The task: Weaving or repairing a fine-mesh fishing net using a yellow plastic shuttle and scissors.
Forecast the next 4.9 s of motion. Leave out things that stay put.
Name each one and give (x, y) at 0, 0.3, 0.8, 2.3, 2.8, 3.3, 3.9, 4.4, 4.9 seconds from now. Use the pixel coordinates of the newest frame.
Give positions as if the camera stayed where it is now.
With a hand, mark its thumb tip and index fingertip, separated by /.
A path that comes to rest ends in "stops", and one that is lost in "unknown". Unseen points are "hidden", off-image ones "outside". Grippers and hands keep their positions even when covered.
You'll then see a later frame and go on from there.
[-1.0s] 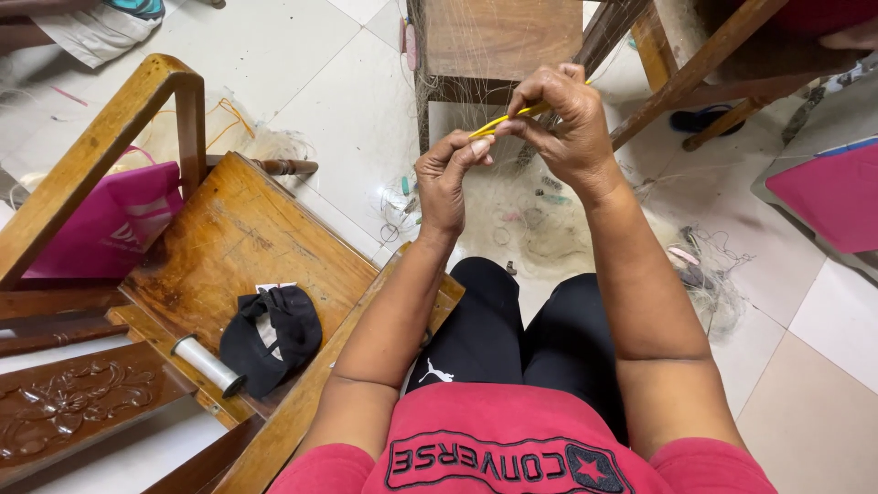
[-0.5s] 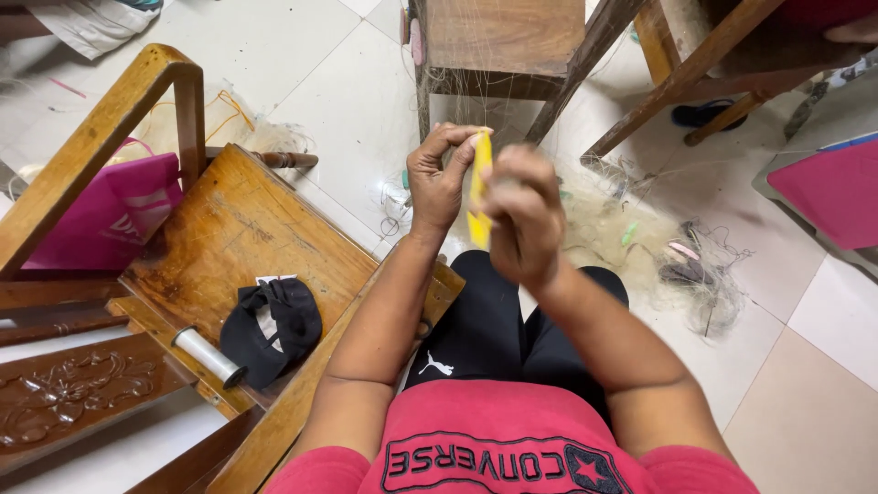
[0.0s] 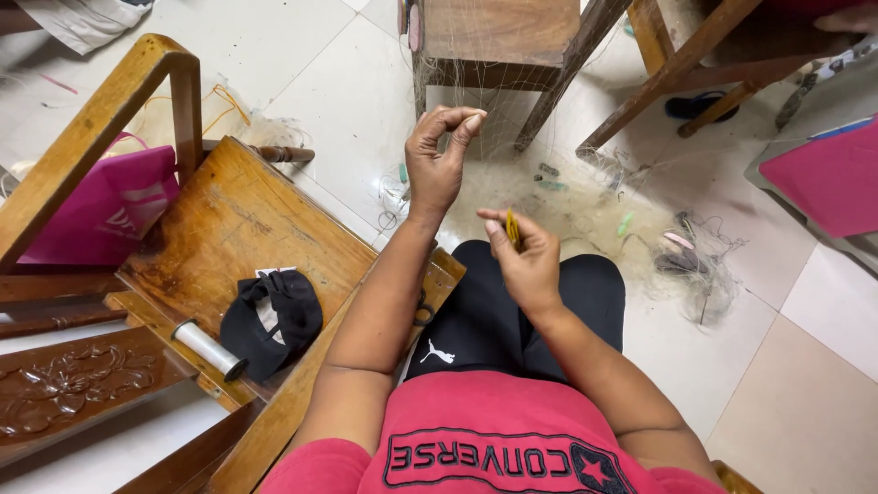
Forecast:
yellow plastic netting shuttle: (513, 229) (490, 254) (486, 255) (534, 94) (526, 103) (495, 105) (599, 186) (536, 223) (538, 303)
fine-mesh fishing net: (488, 129) (490, 130) (486, 133) (478, 127) (477, 127) (473, 126) (481, 130) (489, 141) (490, 150)
left hand: (478, 116)/(481, 112) (482, 121)/(485, 114) (482, 128)/(469, 105) (465, 117)/(473, 122) (460, 117)/(478, 124) (468, 126)/(475, 140) (457, 116)/(479, 122) (478, 139)/(480, 146) (485, 146)/(481, 152)
right hand: (489, 225)/(487, 211) (471, 241)/(463, 235) (472, 232)/(463, 229) (509, 77)/(495, 47) (500, 88)/(505, 48) (478, 102)/(475, 62) (614, 174)/(615, 165) (496, 213)/(494, 185) (507, 351)/(490, 297)

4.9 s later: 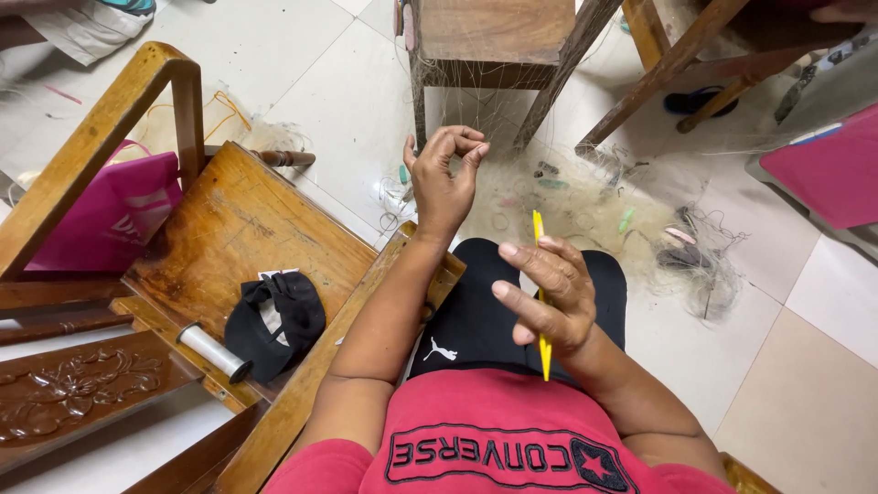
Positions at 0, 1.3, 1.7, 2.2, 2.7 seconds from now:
yellow plastic netting shuttle: (542, 295) (468, 116) (586, 116) (520, 136) (565, 95)
fine-mesh fishing net: (491, 145) (462, 145) (471, 151) (483, 147) (484, 131)
left hand: (486, 142)/(482, 148) (448, 136)/(451, 145) (460, 144)/(462, 153) (472, 141)/(473, 118) (473, 125)/(472, 123)
right hand: (512, 343)/(493, 290) (454, 122)/(458, 95) (598, 104)/(601, 95) (499, 150)/(494, 142) (531, 105)/(526, 119)

